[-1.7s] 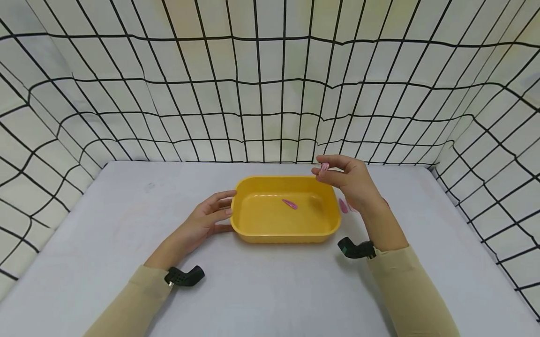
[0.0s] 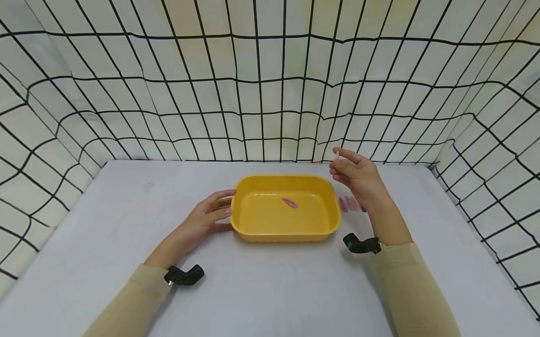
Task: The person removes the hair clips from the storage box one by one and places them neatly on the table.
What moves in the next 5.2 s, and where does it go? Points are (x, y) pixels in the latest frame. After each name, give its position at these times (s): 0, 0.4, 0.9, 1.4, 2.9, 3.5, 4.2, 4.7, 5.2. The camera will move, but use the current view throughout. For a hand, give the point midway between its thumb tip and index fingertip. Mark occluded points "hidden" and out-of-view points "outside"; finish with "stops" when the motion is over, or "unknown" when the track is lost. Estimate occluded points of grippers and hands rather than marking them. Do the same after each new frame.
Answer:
light pink hair clip: (336, 158) (348, 160) (373, 167) (383, 174) (392, 198) stops
right hand: (322, 154) (335, 155) (360, 163) (371, 169) (376, 196) (362, 181) (294, 184) (276, 189) (274, 198)

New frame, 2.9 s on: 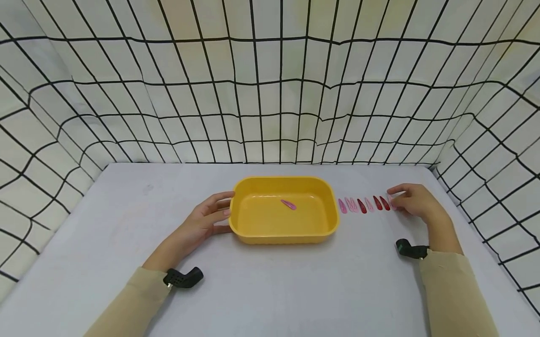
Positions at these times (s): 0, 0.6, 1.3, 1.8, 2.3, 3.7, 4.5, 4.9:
bright pink hair clip: (289, 205) (289, 205) (289, 205) (289, 205) (286, 200) (322, 180) (371, 175) (383, 180)
right hand: (376, 197) (361, 183) (293, 185) (275, 191) (273, 200) (308, 179) (357, 169) (370, 173)

